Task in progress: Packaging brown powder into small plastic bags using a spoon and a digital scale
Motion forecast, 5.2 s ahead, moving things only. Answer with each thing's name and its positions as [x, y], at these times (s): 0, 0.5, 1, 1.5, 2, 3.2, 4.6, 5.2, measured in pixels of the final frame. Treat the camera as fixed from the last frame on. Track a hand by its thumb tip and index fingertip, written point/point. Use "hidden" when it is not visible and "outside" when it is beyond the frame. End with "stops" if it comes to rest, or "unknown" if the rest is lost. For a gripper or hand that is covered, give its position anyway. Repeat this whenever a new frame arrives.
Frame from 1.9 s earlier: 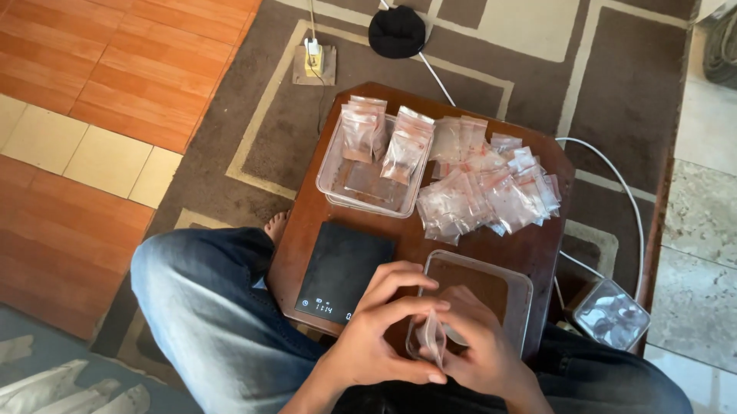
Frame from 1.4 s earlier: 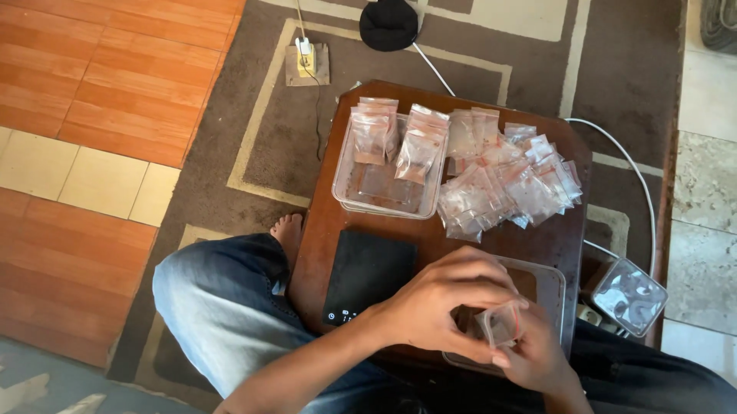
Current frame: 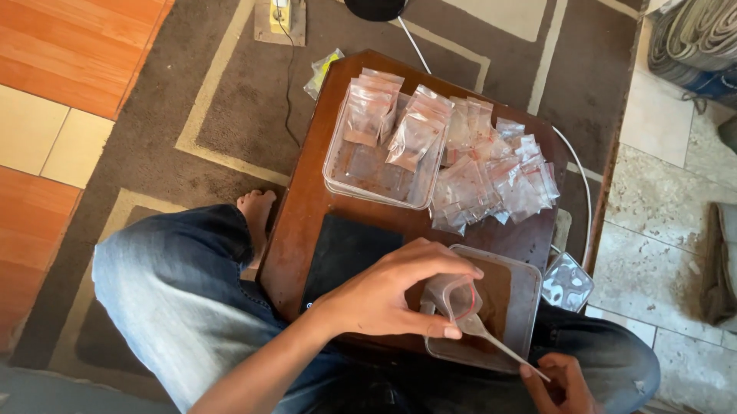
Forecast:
small clear zip bag: [454, 297] [446, 286] [451, 278] [449, 286] [448, 286] [444, 275] [426, 275] [373, 254]
white plastic spoon: [497, 343] [489, 330] [498, 325] [489, 333] [536, 340] [507, 327] [569, 318] [530, 293]
left hand: [456, 333]/[477, 277] [458, 323]/[473, 267] [464, 320]/[479, 258] [455, 326]/[476, 264] [458, 316]/[464, 261] [456, 309]/[462, 249] [438, 305]/[445, 252] [379, 276]/[381, 229]
right hand: [525, 366]/[539, 369] [504, 337]/[497, 329] [524, 336]/[519, 327] [513, 338]/[506, 334] [593, 361]/[582, 354] [543, 337]/[531, 330] [629, 344]/[619, 338] [572, 298]/[562, 299]

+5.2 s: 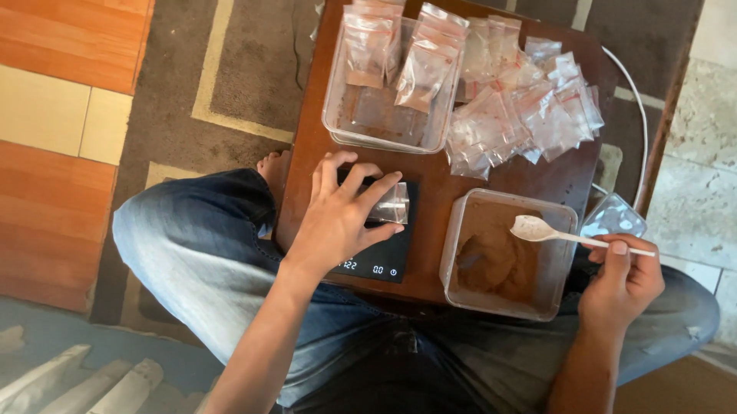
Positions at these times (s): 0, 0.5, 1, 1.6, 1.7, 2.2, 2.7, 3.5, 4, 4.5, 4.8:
small clear zip bag: [389, 204] [390, 203] [389, 202] [395, 204] [400, 204] [442, 222] [505, 226] [468, 218] [474, 226] [422, 207] [393, 198]
white plastic spoon: [570, 237] [569, 239] [571, 242] [563, 250] [553, 253] [573, 265] [599, 271] [556, 263] [561, 261] [600, 261] [585, 263]
left hand: [398, 226]/[396, 176] [396, 226]/[395, 174] [397, 226]/[395, 178] [397, 225]/[401, 183] [406, 223]/[407, 185] [454, 251]/[457, 198] [514, 256]/[528, 204] [478, 246]/[485, 192] [488, 252]/[493, 203] [437, 226]/[437, 181] [402, 214]/[403, 179]
right hand: [620, 240]/[608, 242] [618, 244]/[606, 246] [626, 252]/[610, 250] [620, 259]/[596, 256] [597, 261]/[577, 256] [647, 276]/[625, 277] [662, 318]/[640, 295] [618, 271]/[593, 267] [622, 296]/[603, 275] [678, 285]/[653, 279] [657, 281]/[631, 278]

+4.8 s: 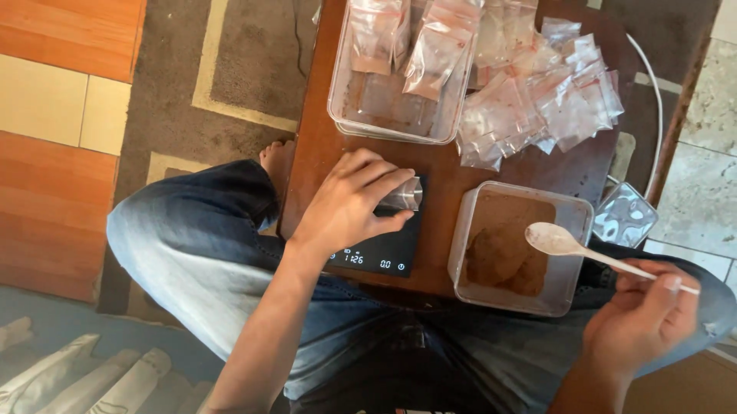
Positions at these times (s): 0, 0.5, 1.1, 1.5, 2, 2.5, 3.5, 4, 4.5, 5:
small clear zip bag: [401, 193] [400, 189] [403, 194] [404, 195] [407, 193] [394, 179] [406, 211] [407, 207] stops
white plastic spoon: [599, 258] [587, 258] [584, 257] [575, 258] [578, 258] [582, 256] [578, 257] stops
left hand: [409, 209]/[411, 174] [412, 212]/[418, 163] [411, 215]/[418, 172] [406, 216]/[423, 169] [416, 213]/[424, 171] [412, 199]/[396, 155] [415, 225]/[423, 190] [416, 226]/[424, 182] [418, 227]/[429, 184] [421, 223]/[432, 183]
right hand: [676, 277]/[648, 273] [656, 274]/[632, 268] [651, 272]/[627, 269] [644, 273]/[620, 270] [646, 274]/[622, 269] [651, 272]/[625, 266] [648, 272]/[621, 266] stops

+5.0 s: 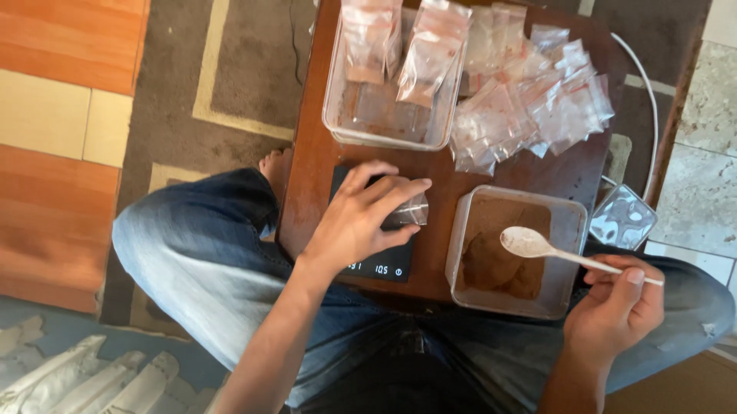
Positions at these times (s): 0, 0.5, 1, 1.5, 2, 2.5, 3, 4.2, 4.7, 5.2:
small clear zip bag: [407, 209] [368, 106] [367, 36] [369, 36] [373, 41] [364, 62] stops
white plastic spoon: [570, 256] [617, 219] [644, 237] [643, 240] [625, 233] [622, 233] [615, 255] [546, 331] [544, 358] [544, 358]
small clear zip bag: hidden hidden hidden hidden hidden hidden hidden [441, 339] [428, 363] outside
left hand: [416, 224]/[426, 183] [407, 116]/[394, 65] [380, 48]/outside [377, 79]/outside [383, 88]/outside [489, 118]/[524, 78] [482, 117]/[564, 80] [444, 334]/[447, 269] [437, 371]/[428, 375] outside
right hand: [639, 269]/[613, 266] [661, 221]/[634, 215] [682, 242]/[646, 233] [676, 241]/[642, 237] [657, 231]/[630, 224] [656, 234]/[625, 230] [659, 249]/[623, 244] [593, 303]/[597, 285] [609, 359]/[615, 340] outside/[482, 411]

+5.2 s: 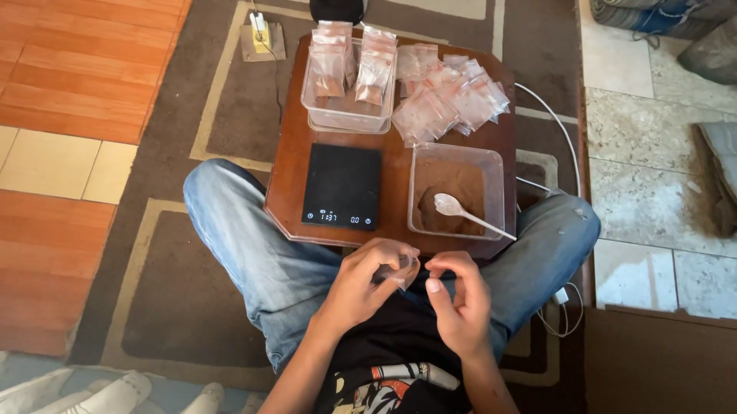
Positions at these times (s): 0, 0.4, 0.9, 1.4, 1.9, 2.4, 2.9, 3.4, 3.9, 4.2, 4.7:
white plastic spoon: [471, 217] [471, 217] [471, 217] [471, 217] [471, 217] [471, 217] [471, 217] [471, 194] [476, 202] [520, 192] [502, 192]
small clear zip bag: [400, 271] [400, 279] [400, 279] [398, 288] [400, 282] [402, 283] [385, 275] [378, 272] [377, 252] [417, 206] [433, 202]
left hand: [407, 269]/[393, 272] [417, 284]/[414, 266] [418, 294]/[411, 259] [421, 293]/[412, 263] [420, 297]/[413, 260] [418, 301]/[411, 263] [400, 290]/[389, 258] [394, 286]/[385, 253] [394, 262]/[385, 229] [429, 218]/[422, 186] [446, 216]/[441, 179]
right hand: [432, 280]/[434, 266] [417, 274]/[423, 265] [424, 275]/[428, 268] [411, 286]/[408, 277] [422, 278]/[423, 268] [424, 279]/[429, 265] [503, 224]/[519, 224] [498, 192]/[495, 186] [508, 192]/[494, 196] [569, 188]/[549, 190] [536, 188]/[521, 190]

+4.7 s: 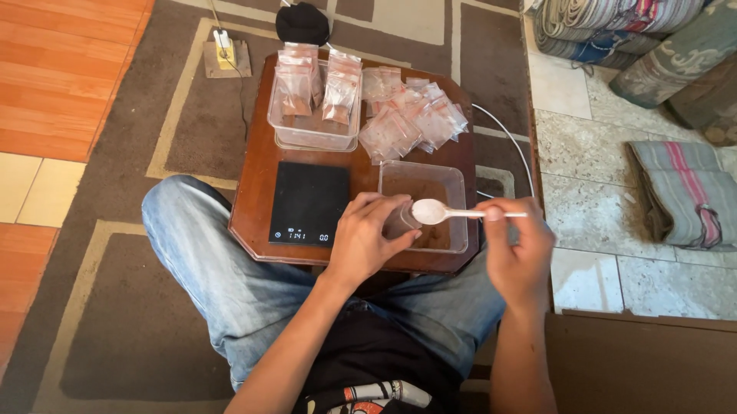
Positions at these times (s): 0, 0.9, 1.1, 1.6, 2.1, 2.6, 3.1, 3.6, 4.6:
white plastic spoon: [462, 213] [441, 227] [471, 219] [459, 207] [419, 230] [470, 219] [452, 211] [417, 230] [463, 208]
small clear zip bag: [400, 221] [361, 223] [384, 215] [387, 212] [352, 214] [386, 219] [384, 218] [355, 212] [383, 215]
left hand: [412, 234]/[407, 199] [382, 233]/[369, 197] [394, 230]/[389, 197] [395, 228]/[389, 196] [368, 226]/[353, 190] [395, 234]/[392, 201] [393, 231]/[387, 199] [368, 224]/[352, 191] [396, 231]/[387, 194]
right hand: [493, 207]/[480, 209] [480, 217]/[467, 222] [519, 213]/[503, 217] [510, 206]/[492, 209] [448, 218]/[438, 223] [520, 215]/[502, 218] [502, 212]/[484, 214] [446, 217]/[438, 224] [516, 200]/[496, 204]

